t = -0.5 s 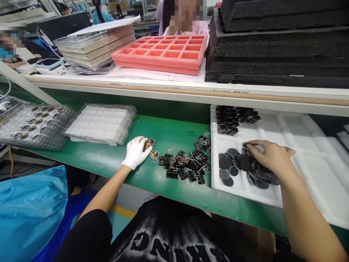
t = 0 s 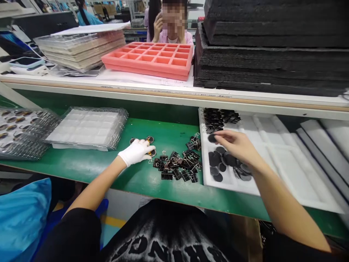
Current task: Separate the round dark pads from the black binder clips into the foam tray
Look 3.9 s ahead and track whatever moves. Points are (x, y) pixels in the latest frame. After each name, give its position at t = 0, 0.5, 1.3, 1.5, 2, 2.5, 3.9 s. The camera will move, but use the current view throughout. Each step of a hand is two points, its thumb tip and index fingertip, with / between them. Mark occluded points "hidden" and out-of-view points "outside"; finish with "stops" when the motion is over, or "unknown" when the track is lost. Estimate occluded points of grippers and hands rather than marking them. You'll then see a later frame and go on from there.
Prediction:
round gold-and-black part: (152, 153) (169, 136) hidden hidden hidden hidden hidden
round dark pad: (212, 138) (176, 135) (172, 135) (170, 136) (167, 137) (170, 135) (171, 136)
black binder clip: hidden hidden (192, 145) (190, 144) (176, 136) (176, 137) (166, 135)
left hand: (150, 158)/(153, 151) (175, 139)/(167, 135) (176, 139)/(171, 132) (173, 139)/(167, 133) (169, 140)/(166, 135) (171, 139)/(169, 134) (166, 138)/(166, 134)
right hand: (214, 137)/(213, 136) (177, 134)/(178, 132) (192, 146)/(193, 143) (189, 142)/(192, 143) (174, 122)/(177, 120) (180, 118)/(182, 117) (181, 137)/(182, 141)

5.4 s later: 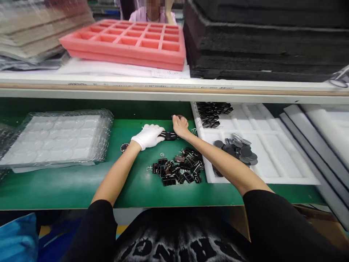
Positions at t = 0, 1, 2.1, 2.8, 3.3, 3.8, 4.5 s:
round gold-and-black part: (141, 142) (141, 142) hidden (163, 137) (163, 139) hidden hidden
round dark pad: (167, 135) (230, 112) hidden hidden hidden hidden hidden
round dark pad: hidden hidden (238, 139) (233, 127) (166, 137) (168, 137) (163, 137)
black binder clip: (162, 134) (224, 111) hidden hidden hidden hidden hidden
black binder clip: (173, 136) (238, 112) hidden hidden hidden hidden hidden
black binder clip: hidden hidden hidden hidden hidden (182, 157) (176, 135)
left hand: (163, 137)/(163, 134) (171, 130)/(172, 137) (151, 138)/(154, 133) (165, 144)/(158, 132) (171, 142)/(164, 136) (170, 142)/(168, 132) (170, 141)/(162, 130)
right hand: (174, 115)/(170, 119) (235, 114)/(237, 109) (238, 139)/(234, 137) (233, 126)/(228, 126) (168, 138)/(166, 135) (179, 166)/(179, 158) (177, 131)/(177, 134)

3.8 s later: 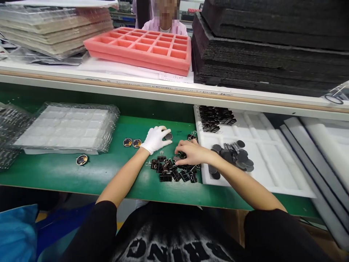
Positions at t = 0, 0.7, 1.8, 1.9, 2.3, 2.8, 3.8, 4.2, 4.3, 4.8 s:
black binder clip: (180, 155) (176, 135) (173, 134) (173, 135) (172, 137) (174, 136) (166, 133) (165, 135) (163, 133) (162, 132)
black binder clip: hidden hidden hidden hidden hidden hidden (178, 149) (178, 148) (178, 141) (175, 135)
left hand: (171, 141)/(170, 131) (170, 140)/(163, 129) (167, 140)/(162, 134) (167, 140)/(161, 134) (168, 142)/(162, 136) (173, 141)/(164, 136) (164, 143)/(165, 131) (163, 136)/(168, 132) (165, 137)/(163, 131) (159, 135)/(160, 127)
right hand: (176, 163)/(177, 156) (178, 131)/(178, 134) (168, 120)/(171, 120) (165, 117)/(166, 116) (169, 117)/(171, 117) (173, 116)/(173, 118) (174, 147)/(174, 142) (177, 146)/(177, 145) (178, 138)/(178, 139) (172, 128)/(180, 136)

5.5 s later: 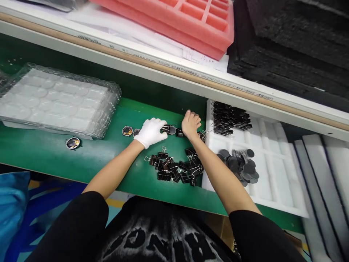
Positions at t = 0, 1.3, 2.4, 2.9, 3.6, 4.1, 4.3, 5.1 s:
round gold-and-black part: (136, 133) (136, 133) (136, 133) (136, 133) (157, 129) (167, 133) hidden hidden
round dark pad: (172, 130) (176, 127) (245, 127) (246, 125) hidden hidden hidden hidden
round dark pad: hidden hidden hidden hidden (230, 140) (168, 132) (169, 133) (165, 132)
black binder clip: (165, 129) (171, 128) (240, 125) (240, 124) hidden hidden hidden hidden
black binder clip: (179, 132) (182, 129) (253, 128) (251, 127) hidden hidden hidden hidden
black binder clip: hidden hidden hidden hidden hidden hidden (194, 137) (177, 131)
left hand: (164, 132)/(165, 125) (169, 119)/(167, 127) (173, 125)/(173, 129) (167, 131)/(168, 130) (160, 136)/(156, 126) (173, 139)/(168, 130) (172, 139)/(171, 127) (165, 137)/(163, 128)
right hand: (189, 111)/(186, 113) (178, 134)/(176, 123) (251, 125)/(250, 127) (262, 133)/(260, 128) (230, 144)/(228, 139) (178, 137)/(167, 138) (189, 142)/(182, 138) (186, 132)/(179, 134)

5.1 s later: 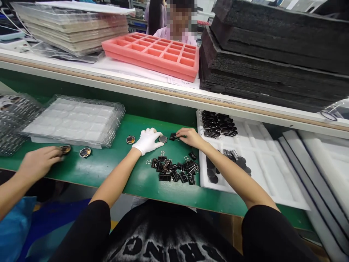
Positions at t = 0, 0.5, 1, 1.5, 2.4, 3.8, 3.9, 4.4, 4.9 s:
round dark pad: (163, 139) (164, 138) (167, 137) (167, 136) (167, 139) (168, 136) (168, 137) (169, 136) (171, 140)
black binder clip: (173, 137) (171, 138) (172, 138) (172, 138) hidden (163, 135) (163, 136) (164, 135) (166, 140)
left hand: (163, 143)/(161, 136) (166, 143)/(164, 136) (169, 141)/(168, 134) (170, 141)/(172, 132) (165, 141)/(166, 136) (165, 139)/(167, 133) (166, 139)/(168, 133) (166, 139)/(168, 132) (165, 127)/(164, 142)
right hand: (181, 137)/(175, 139) (170, 122)/(172, 118) (175, 123)/(175, 119) (177, 120)/(175, 119) (178, 134)/(181, 139) (178, 121)/(178, 119) (178, 121)/(178, 119) (181, 120)/(179, 119) (171, 143)/(170, 139)

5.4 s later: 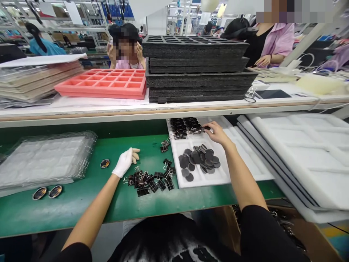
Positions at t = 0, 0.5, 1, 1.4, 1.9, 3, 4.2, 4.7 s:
round gold-and-black part: (105, 164) (105, 164) (107, 164) (124, 160) (136, 156) hidden hidden hidden
round dark pad: hidden hidden (202, 151) (185, 144) (143, 153) (137, 153) (146, 153) (143, 156)
left hand: (132, 148)/(139, 152) (134, 148)/(140, 151) (114, 165)/(105, 154) (129, 164)/(125, 151) (141, 158)/(136, 153) (142, 157)/(136, 152) (148, 157)/(146, 151) (147, 158)/(140, 152)
right hand: (206, 130)/(202, 127) (198, 135)/(198, 129) (202, 153)/(198, 151) (184, 148)/(181, 142) (143, 156)/(140, 153) (151, 149)/(154, 155) (149, 135)/(151, 134) (148, 137)/(144, 138)

